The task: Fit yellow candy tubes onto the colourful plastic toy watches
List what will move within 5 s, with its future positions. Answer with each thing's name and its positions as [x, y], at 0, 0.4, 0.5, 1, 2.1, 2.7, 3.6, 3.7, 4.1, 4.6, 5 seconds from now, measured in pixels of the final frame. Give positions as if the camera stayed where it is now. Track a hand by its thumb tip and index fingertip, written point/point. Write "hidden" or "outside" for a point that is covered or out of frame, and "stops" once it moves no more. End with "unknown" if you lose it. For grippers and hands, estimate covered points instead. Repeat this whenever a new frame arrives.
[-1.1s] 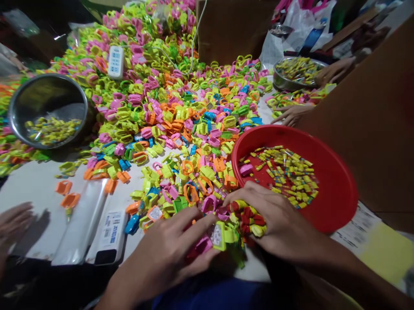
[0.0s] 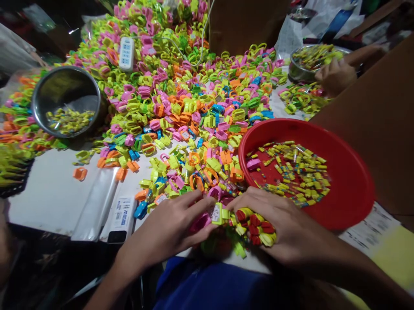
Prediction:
yellow square-faced toy watch: [219, 214] [219, 216] [219, 217] [212, 219] hidden hidden hidden hidden hidden hidden hidden
pink toy watch: [201, 222] [201, 223] [201, 224] [195, 226] [196, 188] [247, 201] [240, 203] [239, 202] [238, 204] [239, 206] hidden
pink toy watch: hidden hidden hidden hidden hidden [223, 207] hidden hidden hidden hidden [180, 172]
bunch of yellow candy tubes with red and yellow caps: [255, 227] [258, 232] [257, 234] [243, 230] [260, 212] [311, 226] [295, 215] [291, 214] [292, 214] [280, 211] [275, 200]
left hand: [212, 223]/[217, 207] [214, 226]/[219, 210] [214, 228]/[217, 214] [208, 234]/[215, 214] [201, 178]/[198, 171] [262, 221]/[258, 186] [233, 211]/[253, 190] [229, 211]/[252, 192] [233, 215]/[263, 197] [231, 217]/[259, 201] [198, 176]/[193, 161]
right hand: [242, 232]/[226, 219] [247, 235]/[229, 220] [245, 237]/[226, 218] [241, 231]/[223, 224] [239, 211]/[234, 193] [273, 220]/[256, 202] [269, 211]/[259, 200] [265, 211]/[254, 194] [265, 211]/[259, 200] [255, 208]/[255, 195] [257, 193]/[253, 201]

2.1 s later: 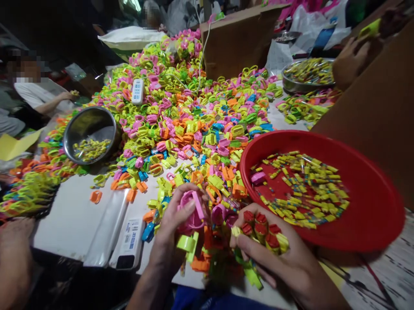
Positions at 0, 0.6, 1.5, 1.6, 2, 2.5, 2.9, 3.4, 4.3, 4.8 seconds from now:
yellow toy watch: [188, 245] hidden hidden hidden hidden hidden hidden [189, 223] hidden hidden
pink toy watch: [193, 209] [238, 222] [238, 223] [237, 222] [235, 224] [237, 227] hidden hidden hidden hidden
pink toy watch: hidden [215, 228] hidden hidden hidden hidden [181, 193] [190, 199] [231, 229] [212, 222]
bunch of yellow candy tubes with red and yellow caps: [261, 232] [305, 247] [294, 235] [291, 234] [290, 234] [282, 231] [276, 219] [257, 226] [278, 234] [249, 222]
left hand: [196, 199]/[195, 192] [255, 242]/[247, 206] [233, 231]/[247, 209] [229, 232]/[247, 211] [233, 236]/[257, 216] [231, 239]/[255, 220] [198, 196]/[194, 181] [195, 191]/[191, 187] [231, 222]/[252, 213] [221, 221]/[216, 215]
right hand: [236, 232]/[235, 211] [264, 242]/[252, 221] [264, 231]/[258, 219] [261, 231]/[255, 213] [260, 231]/[258, 219] [254, 228]/[256, 213] [255, 212]/[255, 220] [238, 219]/[240, 207] [252, 234]/[249, 212] [231, 221]/[228, 207]

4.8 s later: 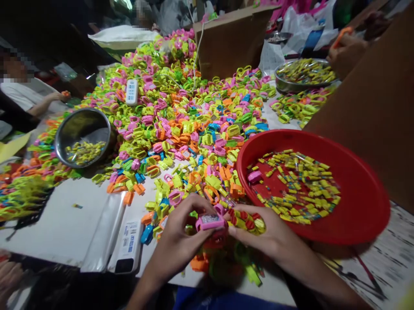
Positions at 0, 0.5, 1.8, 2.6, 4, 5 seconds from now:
yellow toy watch: hidden [167, 213] [246, 235] [260, 214] hidden hidden
pink toy watch: [210, 223] [203, 192] hidden hidden hidden hidden
pink toy watch: [254, 177] [254, 177] [254, 177] [254, 177] [254, 177] [258, 195]
bunch of yellow candy tubes with red and yellow caps: [246, 221] [231, 196] [304, 232] [305, 225] [294, 219] [353, 246]
left hand: [219, 222]/[214, 215] [157, 206]/[161, 196] [241, 241]/[259, 209] [254, 214]/[272, 202] [256, 211]/[274, 211] [279, 183]/[276, 181]
right hand: [229, 221]/[226, 206] [214, 193]/[219, 185] [273, 227]/[262, 221] [280, 219]/[266, 211] [277, 221]/[261, 212] [324, 220]/[299, 226]

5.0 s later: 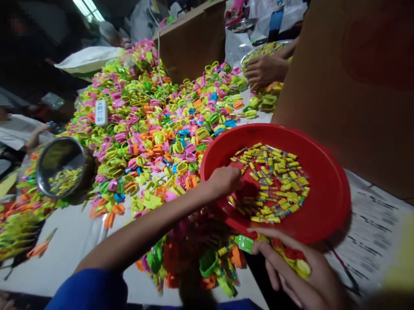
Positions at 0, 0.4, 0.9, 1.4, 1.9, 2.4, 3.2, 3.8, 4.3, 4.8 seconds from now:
pink toy watch: [209, 206] [196, 229] [152, 240] [153, 241] [163, 236] [163, 238] hidden hidden hidden hidden
bunch of yellow candy tubes with red and yellow caps: [288, 257] [253, 259] [187, 276] [192, 272] [205, 263] [206, 260] [212, 245] [238, 259] [255, 268] [245, 290]
left hand: [242, 184]/[240, 183] [186, 232]/[200, 224] [148, 264]/[153, 254] [143, 271]/[152, 258] [153, 267]/[165, 253] [148, 279]/[166, 254] [181, 276]/[183, 233] [182, 180]/[189, 166] [171, 144]/[170, 146] [161, 142]/[161, 143]
right hand: [255, 232]/[249, 234] [216, 240]/[218, 231] [147, 265]/[169, 241] [159, 258]/[176, 237] [170, 254]/[192, 235] [172, 258]/[194, 233] [193, 241]/[193, 232] [215, 256]/[214, 259] [231, 260]/[228, 275] [222, 288]/[213, 275]

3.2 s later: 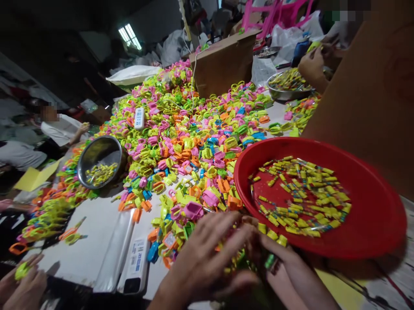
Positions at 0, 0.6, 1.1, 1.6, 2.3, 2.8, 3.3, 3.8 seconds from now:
bunch of yellow candy tubes with red and yellow caps: [270, 238] [301, 253] [321, 263] [315, 280] [316, 276] [303, 267] stops
left hand: [244, 262]/[244, 222] [231, 178]/[231, 168] [203, 149]/[200, 151] [195, 146]/[193, 147] [199, 146]/[197, 143] [186, 139]/[185, 139] [186, 140]/[186, 140] [191, 138]/[192, 138]
right hand: [253, 231]/[243, 227] [282, 244]/[271, 253] [299, 249]/[290, 269] [297, 272]/[274, 266] [294, 261]/[274, 257] [284, 256]/[266, 254] stops

